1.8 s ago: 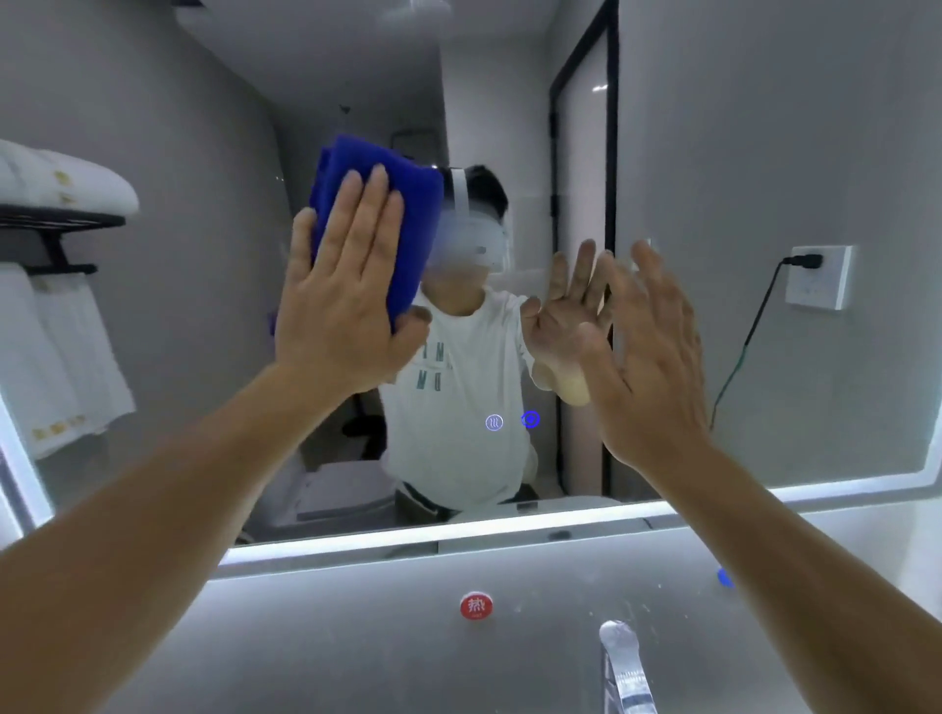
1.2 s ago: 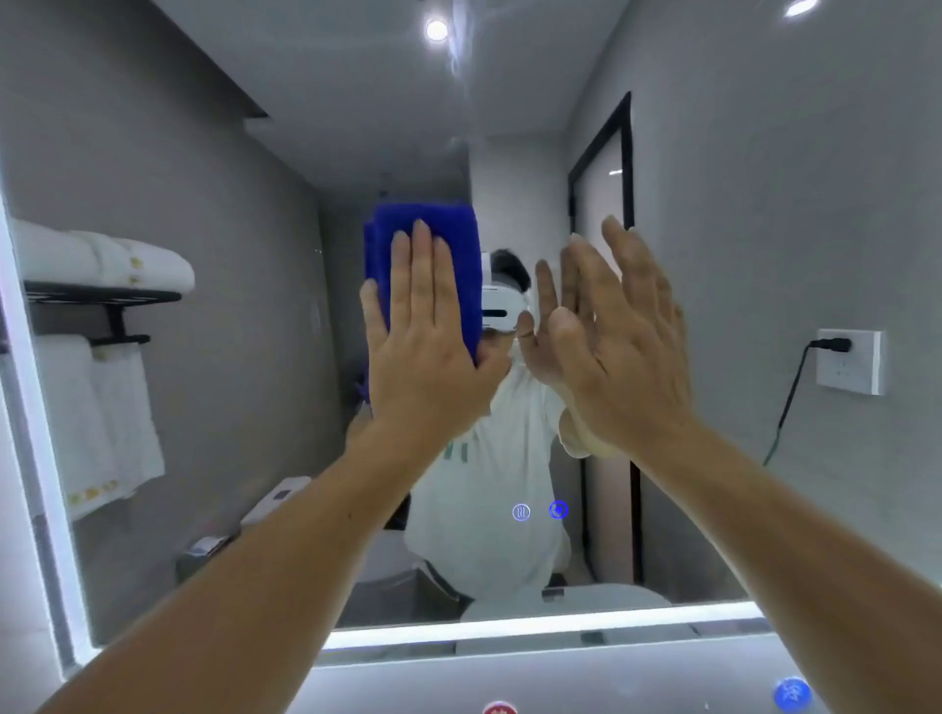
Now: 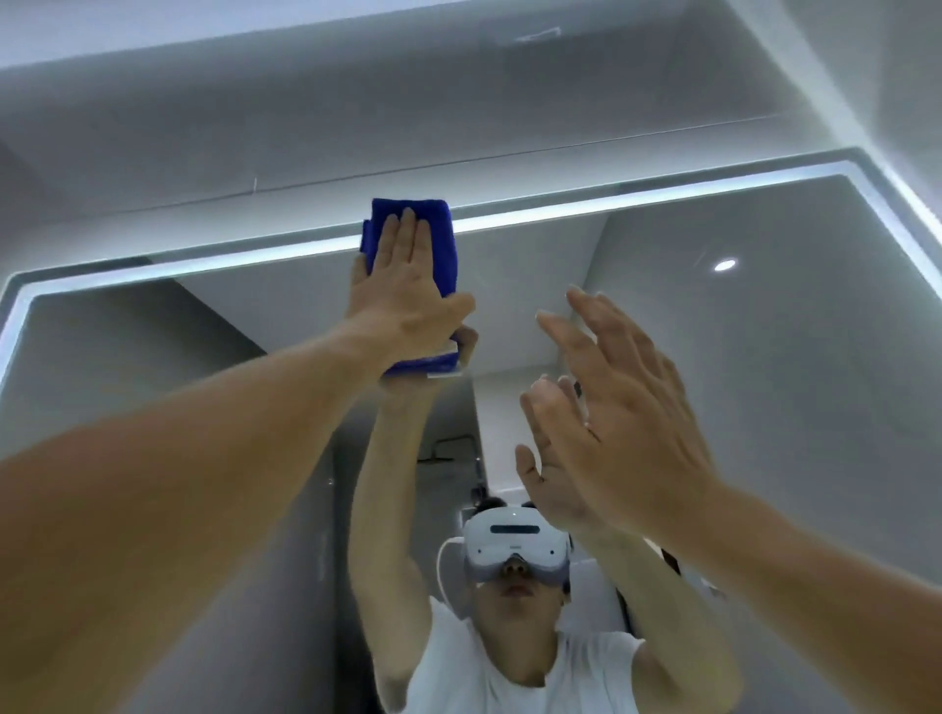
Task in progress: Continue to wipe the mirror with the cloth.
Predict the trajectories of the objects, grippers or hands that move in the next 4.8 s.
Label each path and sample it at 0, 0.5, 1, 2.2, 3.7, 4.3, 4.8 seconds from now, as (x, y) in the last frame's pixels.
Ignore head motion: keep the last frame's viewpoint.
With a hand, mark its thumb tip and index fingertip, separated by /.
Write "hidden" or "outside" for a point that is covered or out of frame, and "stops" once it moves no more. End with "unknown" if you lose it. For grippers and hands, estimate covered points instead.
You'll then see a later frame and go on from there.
folded blue cloth: (412, 280) (430, 243) (463, 276) (405, 303) (363, 303) (346, 384) (318, 398)
left hand: (464, 299)/(420, 217) (473, 255)/(431, 185) (501, 304)/(477, 213) (428, 338)/(416, 239) (417, 327)/(368, 242) (396, 437)/(359, 336) (356, 456)/(328, 348)
right hand: (543, 382)/(536, 312) (541, 299)/(541, 243) (577, 288)/(576, 234) (471, 248)/(478, 191) (456, 286)/(463, 224) (459, 414)/(466, 336) (503, 455)/(505, 371)

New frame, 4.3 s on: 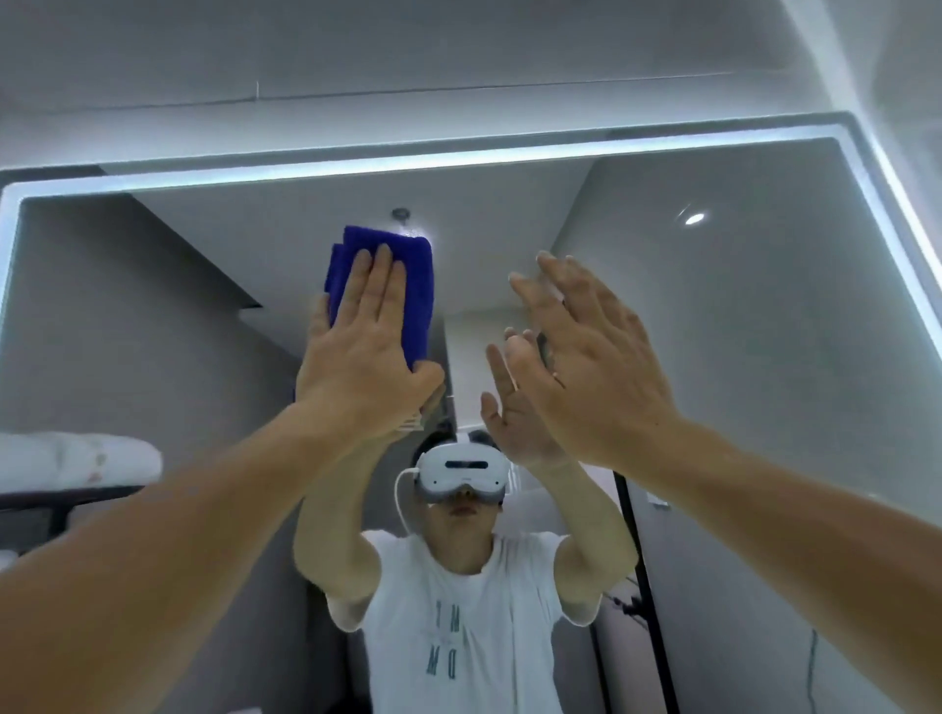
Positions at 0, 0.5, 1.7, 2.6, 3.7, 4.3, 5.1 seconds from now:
folded blue cloth: (383, 309) (355, 321) (366, 447) (391, 564) outside outside outside
left hand: (429, 360)/(395, 263) (392, 376)/(363, 273) (372, 535)/(400, 427) (416, 651)/(439, 529) outside outside outside
right hand: (513, 335)/(513, 267) (554, 370)/(549, 300) (558, 506)/(552, 434) (457, 447)/(469, 378) (516, 653)/(528, 547) (525, 687)/(531, 587) (545, 679)/(553, 573)

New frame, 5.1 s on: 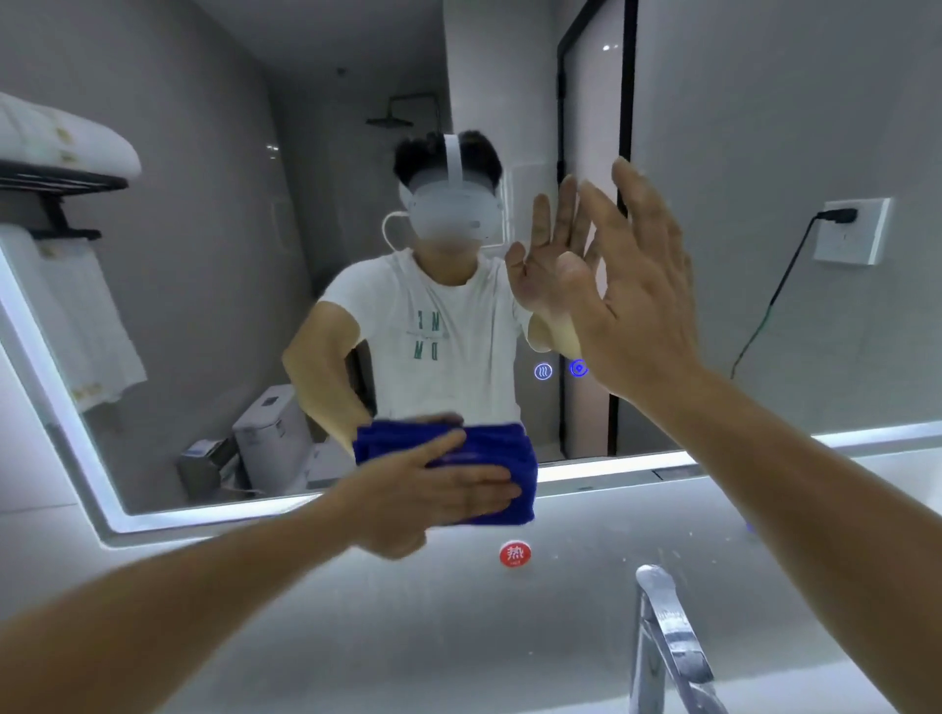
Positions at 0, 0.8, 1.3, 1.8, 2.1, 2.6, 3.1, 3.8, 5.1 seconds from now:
folded blue cloth: (447, 468) (382, 209) (396, 33) outside outside outside outside outside outside
left hand: (426, 511)/(503, 481) (404, 277)/(434, 187) (425, 131)/(448, 1) outside (452, 53)/outside outside outside outside outside
right hand: (573, 244)/(586, 179) (556, 212)/(569, 140) (569, 137)/(582, 63) outside outside outside outside outside outside

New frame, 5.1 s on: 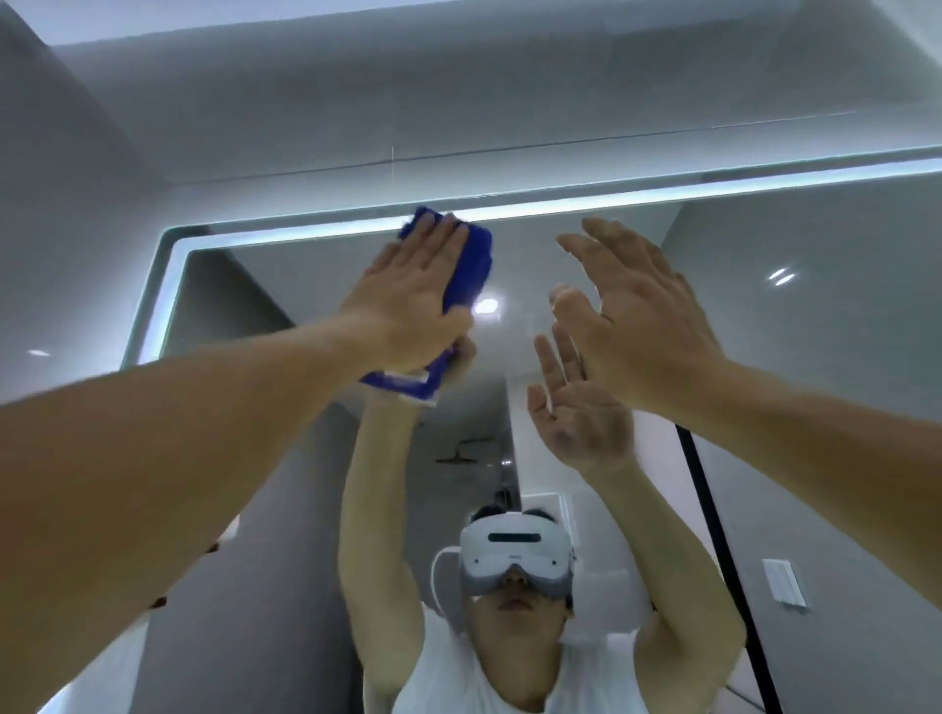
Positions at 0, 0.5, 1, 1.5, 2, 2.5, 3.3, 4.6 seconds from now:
folded blue cloth: (433, 299) (472, 408) (474, 404) (417, 351) (415, 413) (446, 694) outside outside
left hand: (465, 305)/(458, 221) (508, 466)/(541, 376) (518, 452)/(532, 358) (470, 375)/(455, 291) (453, 458)/(453, 361) outside/(536, 653) outside/(485, 654) outside
right hand: (560, 283)/(557, 225) (569, 276)/(564, 213) (622, 311)/(607, 253) (637, 326)/(627, 264) (571, 464)/(571, 383) (602, 588)/(596, 487) outside/(615, 634) outside

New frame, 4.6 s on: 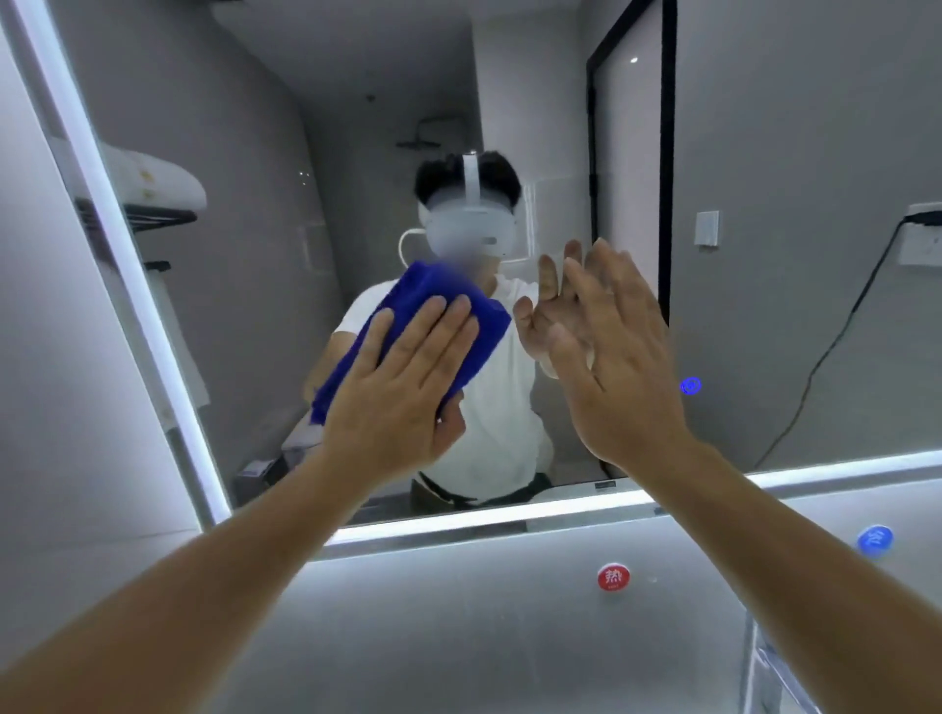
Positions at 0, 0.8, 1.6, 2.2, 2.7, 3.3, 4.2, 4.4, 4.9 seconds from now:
folded blue cloth: (415, 346) (406, 366) outside outside outside outside outside outside (232, 17)
left hand: (451, 377)/(458, 307) (421, 414)/(470, 367) outside outside outside outside outside outside (271, 101)/outside
right hand: (565, 317)/(572, 254) (554, 244)/(558, 167) outside outside outside outside outside outside outside

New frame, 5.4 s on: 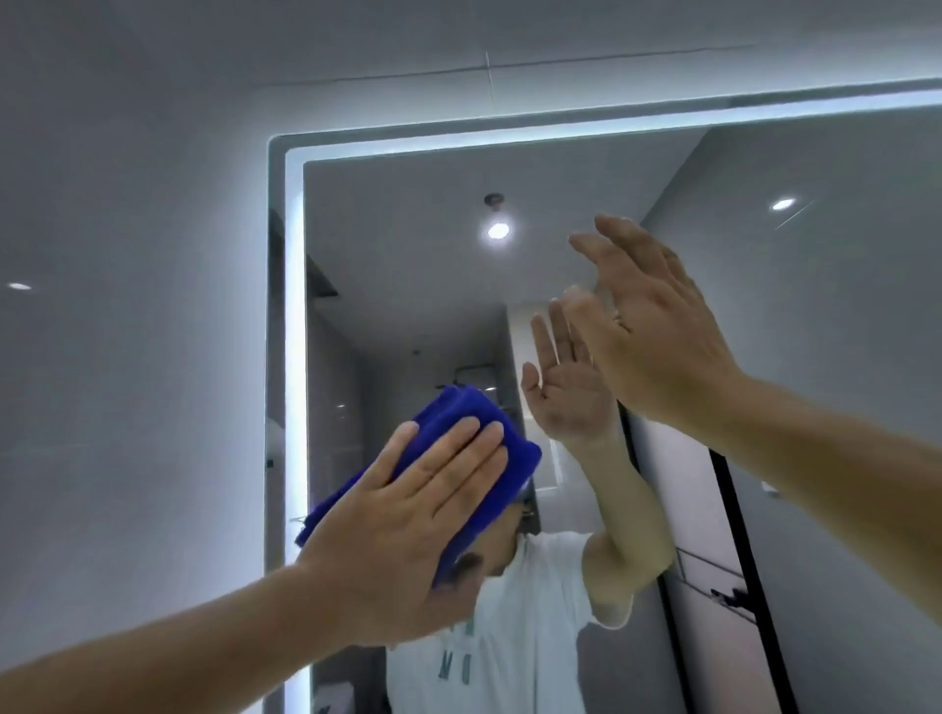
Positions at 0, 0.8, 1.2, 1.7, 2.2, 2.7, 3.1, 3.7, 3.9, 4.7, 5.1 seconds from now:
folded blue cloth: (434, 483) (433, 501) (440, 580) (434, 541) (432, 496) outside outside outside outside outside (341, 552)
left hand: (487, 556)/(501, 456) (470, 556)/(500, 471) (495, 640)/(498, 532) (487, 591)/(474, 487) (487, 543)/(474, 445) outside/(544, 706) outside outside outside outside (364, 631)/(393, 531)
right hand: (581, 287)/(572, 221) (557, 385)/(553, 314) (580, 410)/(569, 343) (590, 426)/(585, 359) (576, 473)/(570, 396) (599, 488)/(595, 410) (592, 569)/(589, 493) (565, 633)/(563, 550) (544, 670)/(541, 577) (476, 651)/(480, 553) (433, 574)/(440, 492)

